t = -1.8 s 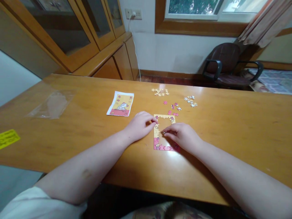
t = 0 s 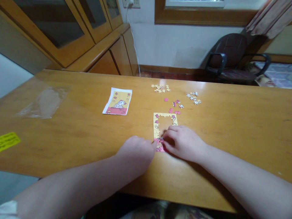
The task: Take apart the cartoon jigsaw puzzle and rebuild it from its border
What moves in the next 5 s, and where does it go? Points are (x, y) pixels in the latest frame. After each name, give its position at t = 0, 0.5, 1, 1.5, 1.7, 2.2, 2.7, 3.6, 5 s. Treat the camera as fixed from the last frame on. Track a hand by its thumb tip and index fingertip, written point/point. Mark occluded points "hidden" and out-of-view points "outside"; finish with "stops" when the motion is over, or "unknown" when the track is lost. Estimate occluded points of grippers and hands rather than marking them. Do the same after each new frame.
pink and white puzzle piece: (174, 104) (174, 104) (174, 104) (174, 104) (174, 104) (174, 104) (174, 104) (179, 107) (160, 136)
left hand: (149, 150)/(151, 150) (149, 149)/(150, 151) (150, 147)/(150, 149) (153, 140)/(151, 143) (158, 140)/(160, 127) (161, 147)/(160, 117) (159, 144)/(158, 114) (161, 131)/(160, 110) (160, 139)/(160, 136)
right hand: (164, 142)/(165, 141) (164, 142)/(164, 141) (165, 142)/(164, 141) (165, 145)/(163, 142) (169, 134)/(167, 132) (177, 112)/(176, 103) (179, 108)/(178, 102) (180, 108)/(176, 108) (161, 136)/(161, 137)

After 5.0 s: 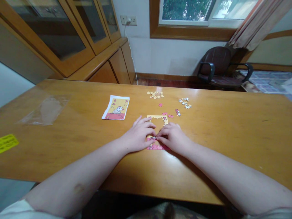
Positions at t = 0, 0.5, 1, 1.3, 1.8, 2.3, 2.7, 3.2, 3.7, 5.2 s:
pink and white puzzle piece: (177, 111) (177, 111) (177, 111) (177, 111) (179, 109) (182, 108) (184, 108) (183, 109) (183, 109) (163, 139)
left hand: (155, 141)/(155, 138) (154, 141)/(154, 138) (153, 143)/(160, 142) (154, 143)/(161, 141) (154, 141)/(160, 138) (155, 139)/(159, 137) (154, 139)/(159, 137) (155, 138)/(159, 137) (155, 138)/(159, 137) (156, 144)/(162, 142)
right hand: (156, 138)/(156, 139) (156, 139)/(158, 139) (179, 113)/(179, 122) (188, 108)/(185, 108) (184, 109)/(179, 109) (184, 108)/(181, 108) (185, 109)/(183, 108) (184, 109)/(183, 109) (184, 110)/(184, 111) (166, 141)/(165, 139)

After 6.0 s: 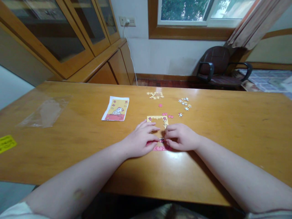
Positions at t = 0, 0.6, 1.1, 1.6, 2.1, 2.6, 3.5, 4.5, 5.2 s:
pink puzzle piece: (171, 116) (171, 116) (171, 116) (171, 116) (171, 116) (171, 117) (164, 143) stops
left hand: (155, 143)/(160, 143) (156, 145)/(161, 141) (156, 147)/(162, 142) (156, 147)/(164, 142) (153, 133)/(158, 132) (153, 130)/(156, 131) (153, 143)/(160, 145) (154, 146)/(162, 148) (155, 147)/(162, 148)
right hand: (167, 141)/(167, 143) (167, 138)/(170, 143) (166, 138)/(170, 144) (166, 140)/(170, 145) (176, 116)/(174, 115) (172, 117)/(173, 118) (167, 146)/(167, 143) (170, 146)/(173, 150) (169, 145)/(172, 149)

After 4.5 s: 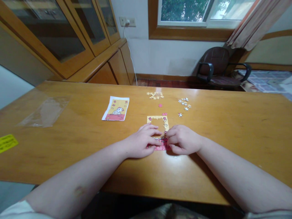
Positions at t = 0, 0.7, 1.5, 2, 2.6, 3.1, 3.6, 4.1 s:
pink puzzle piece: (165, 114) (165, 114) (165, 114) (171, 117) (173, 118) (174, 117) (162, 128) (155, 141)
left hand: (154, 146)/(161, 148) (155, 146)/(162, 147) (152, 132)/(158, 134) (149, 125)/(153, 127) (154, 145)/(155, 120) (150, 150)/(154, 120) (151, 146)/(154, 118) (148, 140)/(154, 118)
right hand: (169, 146)/(173, 150) (168, 145)/(171, 148) (170, 122)/(167, 119) (171, 116)/(174, 118) (174, 118)/(174, 119) (176, 118)/(177, 120) (165, 129)/(166, 130) (156, 142)/(157, 142)

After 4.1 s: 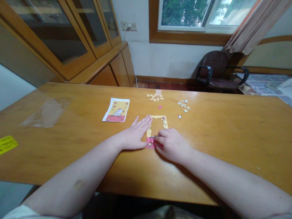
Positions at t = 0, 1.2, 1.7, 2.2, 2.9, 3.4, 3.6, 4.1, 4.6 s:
pink puzzle piece: (160, 108) (160, 108) (160, 108) (160, 108) (160, 109) (160, 109) (164, 111) (164, 141) (166, 142)
left hand: (147, 141)/(154, 120) (148, 141)/(152, 144) (147, 142)/(152, 146) (153, 146)/(152, 146) (152, 134)/(152, 136) (152, 135)/(153, 136) (152, 134)/(152, 136) (152, 138)/(153, 138) (153, 144)/(154, 140)
right hand: (156, 143)/(157, 143) (157, 145)/(159, 146) (157, 146)/(159, 148) (156, 146)/(157, 147) (160, 107)/(162, 107) (161, 108)/(162, 109) (165, 111)/(166, 112) (166, 144)/(166, 143) (167, 150)/(167, 148)

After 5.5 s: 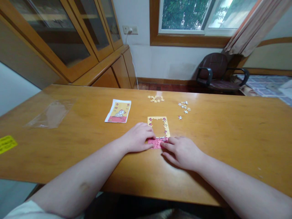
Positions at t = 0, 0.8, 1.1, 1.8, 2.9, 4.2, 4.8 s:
white patterned puzzle piece: (180, 117) (180, 117) (180, 117) (180, 118) (174, 123) stops
bunch of white puzzle pieces: (184, 106) (184, 106) (184, 106) (184, 106) (184, 106) (183, 115) (182, 116)
left hand: (154, 144)/(154, 141) (157, 145)/(157, 145) (156, 143)/(156, 145) (147, 123)/(148, 125) stops
right hand: (164, 153)/(162, 147) (162, 153)/(160, 147) (162, 149)/(159, 145) (184, 121)/(179, 117) (177, 124)/(175, 123) (185, 112)/(185, 113) (184, 117)/(183, 117)

